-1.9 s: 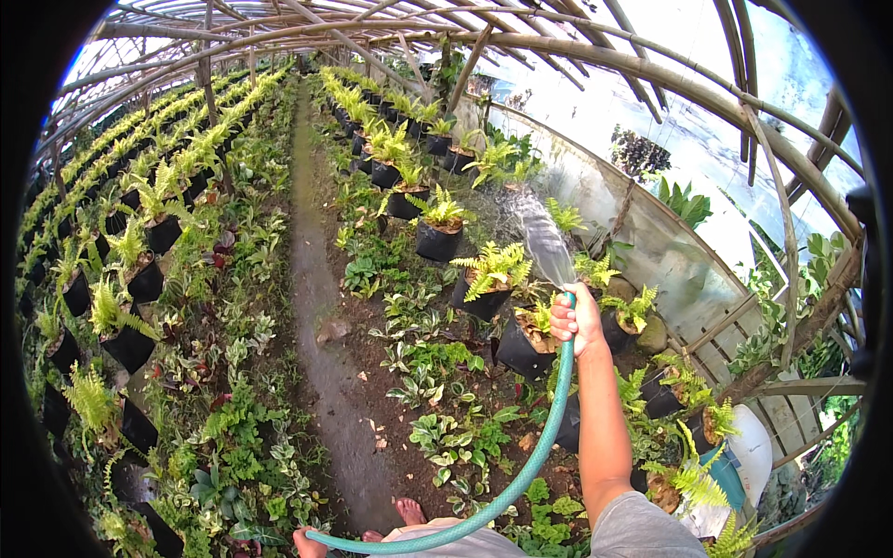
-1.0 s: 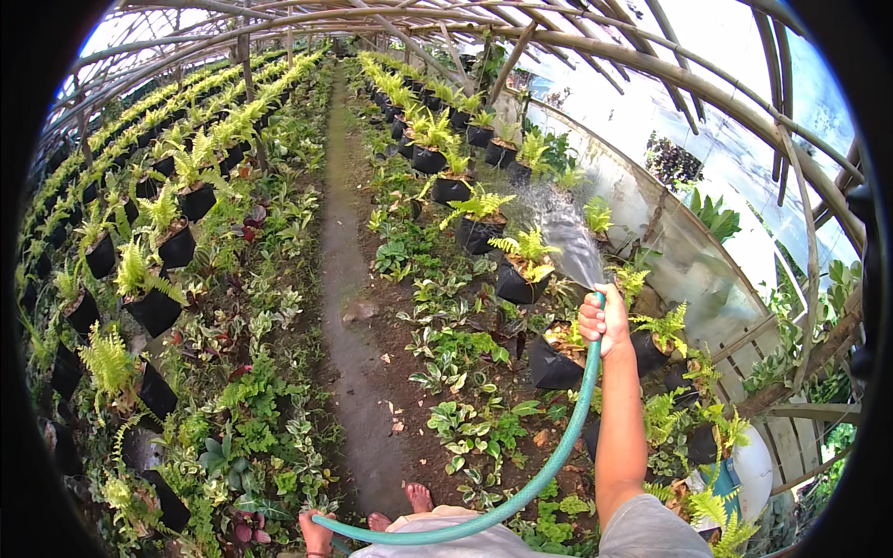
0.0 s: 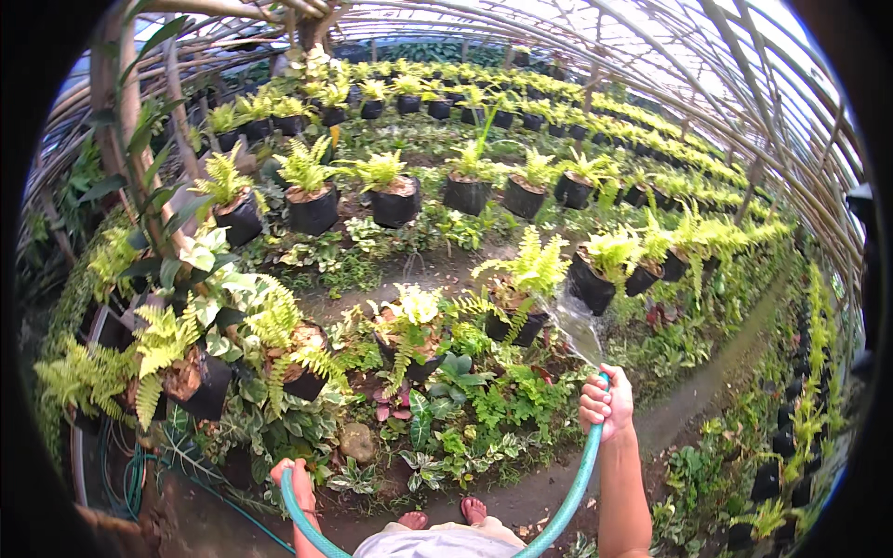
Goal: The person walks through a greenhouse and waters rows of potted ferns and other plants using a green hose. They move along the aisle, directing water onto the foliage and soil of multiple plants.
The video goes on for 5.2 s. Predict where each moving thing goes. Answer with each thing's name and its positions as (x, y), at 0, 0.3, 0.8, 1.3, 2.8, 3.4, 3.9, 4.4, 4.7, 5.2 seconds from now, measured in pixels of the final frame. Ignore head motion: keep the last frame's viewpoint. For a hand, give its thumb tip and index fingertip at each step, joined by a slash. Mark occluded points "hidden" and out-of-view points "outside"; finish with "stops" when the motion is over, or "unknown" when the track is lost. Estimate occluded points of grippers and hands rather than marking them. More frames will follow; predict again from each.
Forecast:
green garden hose: (576, 494) (521, 468) (501, 496) (606, 414) (683, 356) stops
left hand: (300, 464)/(288, 475) (268, 551)/outside outside outside (649, 515)/(659, 517) (653, 518)/(662, 516) (656, 517)/(666, 517) (653, 516)/(664, 515) (652, 518)/(662, 516) (662, 513)/(672, 513)
right hand: (605, 364)/(610, 386) (474, 348)/(491, 370) (401, 411)/(430, 433) (512, 356)/(543, 367) (672, 317)/(682, 322) (681, 317)/(689, 320) (682, 319)/(691, 323) (682, 309)/(689, 314) (676, 309)/(685, 315) (669, 318)/(679, 321)

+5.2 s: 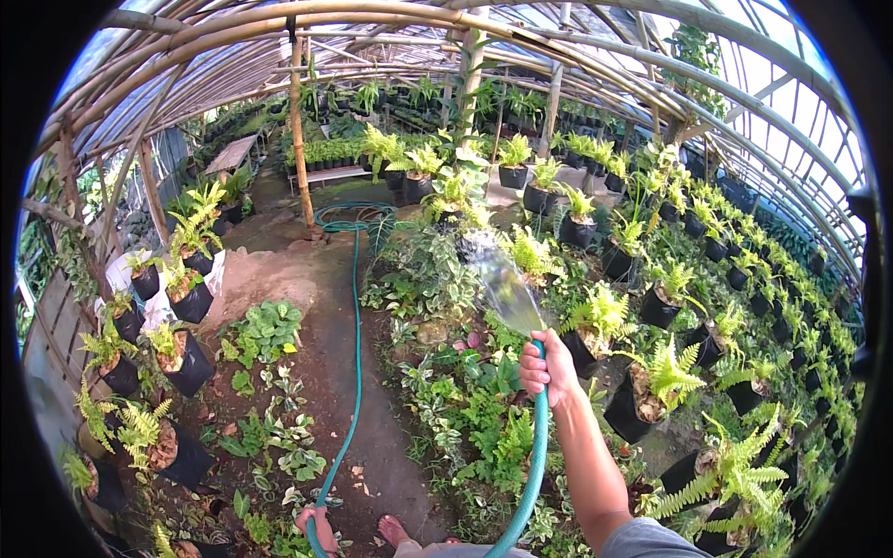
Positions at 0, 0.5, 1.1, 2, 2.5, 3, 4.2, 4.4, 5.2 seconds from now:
green garden hose: (537, 472) (539, 474) (549, 483) (544, 487) (543, 482) (547, 481) (542, 484) (542, 484) (549, 487)
right hand: (537, 331)/(542, 353) (543, 335)/(547, 357) (553, 335)/(557, 359) (544, 335)/(549, 359) (542, 335)/(547, 358) (548, 332)/(555, 356) (538, 334)/(543, 357) (538, 334)/(544, 358) (557, 337)/(561, 360)

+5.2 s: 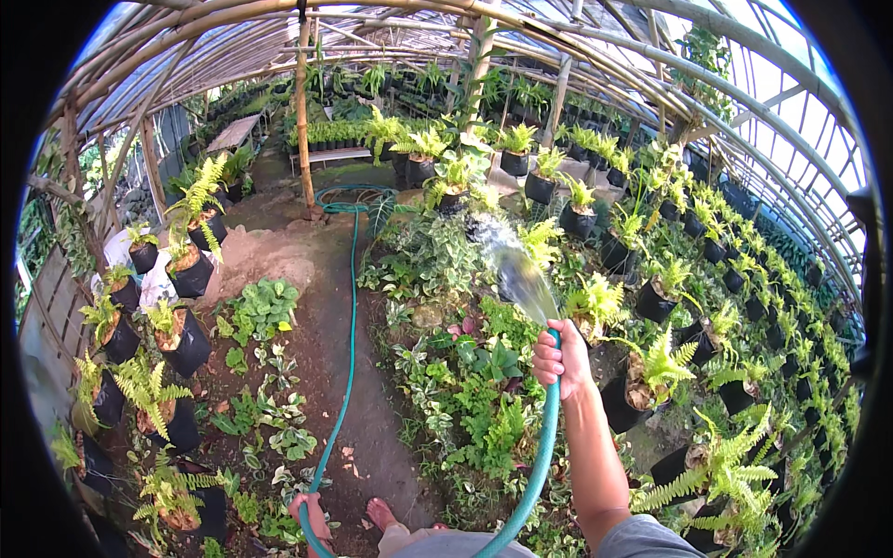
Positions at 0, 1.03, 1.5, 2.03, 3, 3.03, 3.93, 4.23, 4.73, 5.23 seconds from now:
green garden hose: (540, 472) (544, 482) (542, 485) (543, 483) (560, 481) (560, 481) (566, 500) stops
right hand: (555, 320)/(558, 342) (579, 350)/(578, 373) (578, 352)/(578, 374) (570, 349)/(571, 372) (585, 343)/(588, 365) (585, 343)/(588, 365) (611, 372)/(609, 395) (616, 378)/(613, 399) stops

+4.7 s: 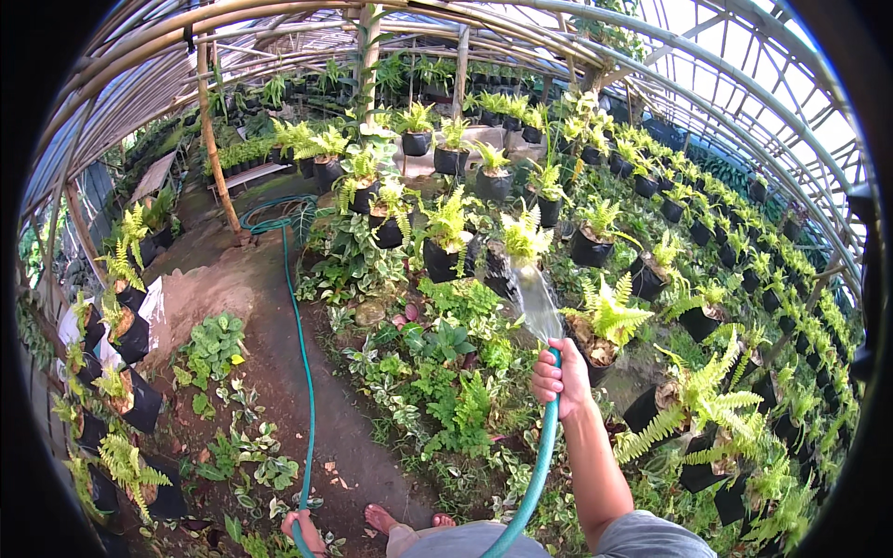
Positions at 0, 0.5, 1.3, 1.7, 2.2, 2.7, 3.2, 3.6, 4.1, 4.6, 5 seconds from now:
green garden hose: (540, 472) (539, 472) (542, 479) (543, 477) (543, 476) (543, 479) (556, 482) (565, 475) (559, 456) (543, 439) (538, 437)
left hand: (309, 514)/(303, 526) (308, 515)/(301, 527) (307, 514)/(301, 528) (307, 515)/(302, 527) (307, 515)/(301, 527) (306, 514)/(301, 528) (306, 513)/(300, 525) (313, 507)/(311, 518) (321, 509)/(320, 520) (319, 506)/(317, 519) (316, 505)/(313, 518)
right hand: (554, 338)/(558, 361) (553, 340)/(556, 364) (557, 347)/(560, 371) (559, 344)/(561, 368) (558, 343)/(559, 365) (554, 345)/(557, 367) (564, 344)/(568, 368) (569, 324)/(575, 347) (555, 283)/(563, 307) (536, 256)/(542, 279) (532, 259)/(537, 281)

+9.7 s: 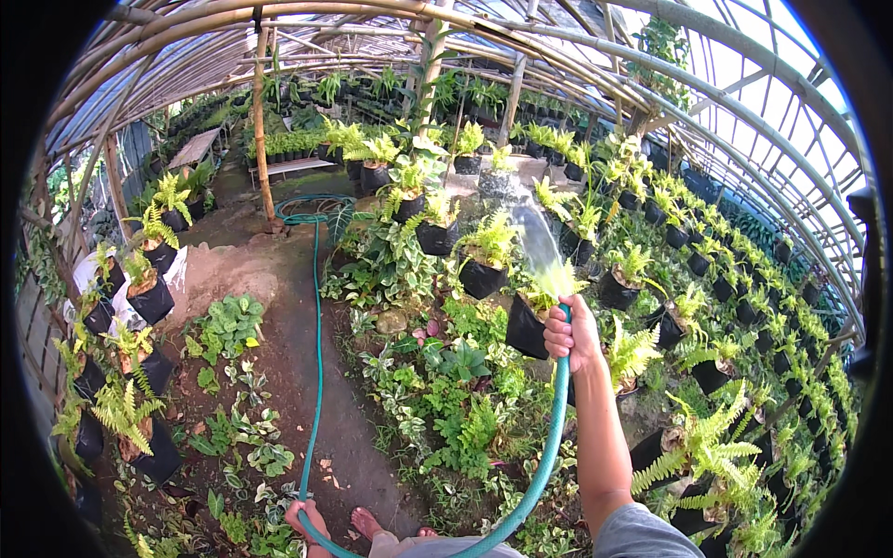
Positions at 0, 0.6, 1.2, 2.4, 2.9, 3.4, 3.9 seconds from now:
green garden hose: (546, 469) (545, 469) (546, 467) (573, 469) (594, 476) stops

